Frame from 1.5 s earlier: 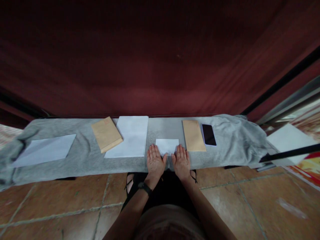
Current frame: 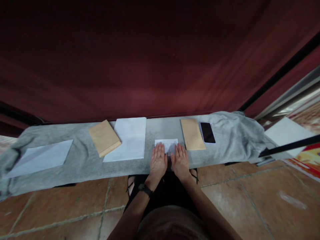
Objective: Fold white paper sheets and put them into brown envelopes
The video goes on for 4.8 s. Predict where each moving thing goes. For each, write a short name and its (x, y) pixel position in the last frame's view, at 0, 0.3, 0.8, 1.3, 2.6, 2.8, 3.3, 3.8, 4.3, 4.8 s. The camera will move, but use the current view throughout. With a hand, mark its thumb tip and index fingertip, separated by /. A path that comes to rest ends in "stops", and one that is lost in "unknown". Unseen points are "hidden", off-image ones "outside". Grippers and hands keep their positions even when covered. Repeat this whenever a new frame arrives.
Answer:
left hand: (165, 155)/(163, 145) (167, 155)/(168, 145) (165, 150)/(164, 141) (163, 149)/(159, 141) (160, 150)/(154, 142) (158, 150)/(154, 143) (164, 155)/(164, 146) (160, 153)/(156, 145) (159, 153)/(157, 145) (158, 150)/(152, 143)
right hand: (172, 155)/(175, 146) (168, 152)/(167, 144) (168, 148)/(170, 141) (171, 149)/(175, 140) (172, 150)/(178, 141) (171, 153)/(176, 144) (168, 156)/(169, 147) (171, 154)/(175, 145) (171, 155)/(175, 145) (169, 157)/(173, 146)

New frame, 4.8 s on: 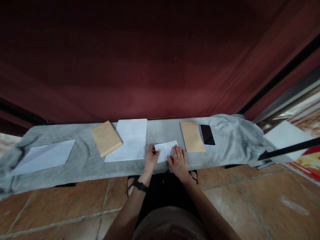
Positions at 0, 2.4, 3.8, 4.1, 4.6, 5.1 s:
left hand: (158, 151)/(152, 144) (157, 151)/(159, 143) (170, 166)/(169, 154) (169, 166)/(166, 153) (167, 165)/(158, 152) (167, 166)/(159, 152)
right hand: (169, 158)/(174, 148) (178, 156)/(178, 151) (170, 162)/(167, 153) (172, 162)/(172, 152) (174, 161)/(177, 151) (174, 162)/(178, 152)

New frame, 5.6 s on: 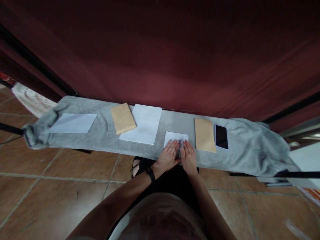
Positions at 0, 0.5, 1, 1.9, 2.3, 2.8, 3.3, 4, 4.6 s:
left hand: (181, 161)/(180, 146) (178, 154)/(180, 143) (174, 150)/(174, 140) (172, 150)/(169, 138) (171, 147)/(169, 137) (176, 150)/(176, 140) (176, 149)/(179, 139) (172, 144)/(170, 134) (173, 144)/(169, 135)
right hand: (182, 151)/(183, 143) (178, 148)/(179, 141) (179, 149)/(182, 141) (181, 149)/(187, 141) (182, 149)/(187, 141) (181, 148)/(185, 139) (178, 145)/(178, 137) (178, 143)/(184, 136) (179, 144)/(185, 137)

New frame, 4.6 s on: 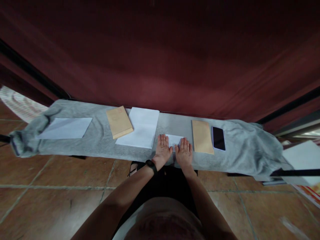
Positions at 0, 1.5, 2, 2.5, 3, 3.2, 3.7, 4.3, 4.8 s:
left hand: (171, 147)/(167, 138) (171, 145)/(168, 136) (172, 145)/(173, 136) (170, 144)/(168, 135) (167, 143)/(164, 135) (167, 144)/(163, 135) (165, 144)/(162, 135) (170, 151)/(171, 141) (172, 161)/(174, 150)
right hand: (177, 146)/(183, 139) (178, 145)/(183, 138) (176, 143)/(178, 137) (178, 144)/(183, 137) (178, 144)/(186, 138) (179, 145)/(187, 139) (181, 146)/(187, 139) (173, 151)/(176, 142) (174, 152)/(178, 143)

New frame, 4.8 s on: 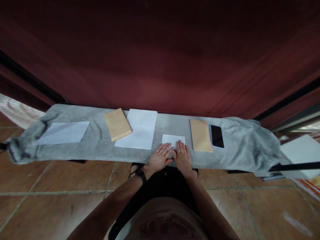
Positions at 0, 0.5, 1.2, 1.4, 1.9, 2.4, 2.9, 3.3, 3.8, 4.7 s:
left hand: (171, 160)/(173, 150) (172, 162)/(175, 151) (172, 162)/(174, 151) (172, 161)/(172, 150) (171, 151)/(171, 142) (171, 146)/(172, 138) (170, 145)/(170, 137) unknown
right hand: (174, 152)/(177, 143) (176, 154)/(180, 145) (177, 152)/(179, 143) (174, 148)/(175, 140) (174, 147)/(175, 139) (175, 146)/(175, 138) (177, 143)/(181, 137) (181, 141)/(186, 134) (184, 141)/(188, 134) (177, 145)/(183, 138)

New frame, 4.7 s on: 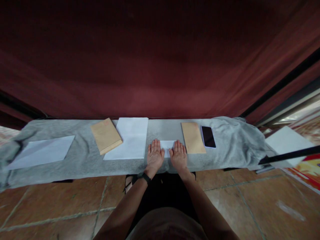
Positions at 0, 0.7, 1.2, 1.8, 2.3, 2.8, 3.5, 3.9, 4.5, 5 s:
left hand: (162, 150)/(158, 142) (159, 152)/(154, 143) (157, 153)/(155, 144) (156, 155)/(159, 146) (164, 165)/(163, 155) (162, 165)/(158, 154) (163, 166)/(157, 153) (167, 170)/(167, 157) (167, 161)/(168, 151) (163, 155)/(161, 146)
right hand: (171, 150)/(176, 142) (171, 150)/(178, 143) (172, 150)/(178, 143) (177, 152)/(177, 144) (168, 163)/(169, 154) (173, 164)/(176, 153) (173, 164)/(177, 153) (173, 163)/(177, 153) (169, 157)/(168, 149) (169, 155)/(172, 146)

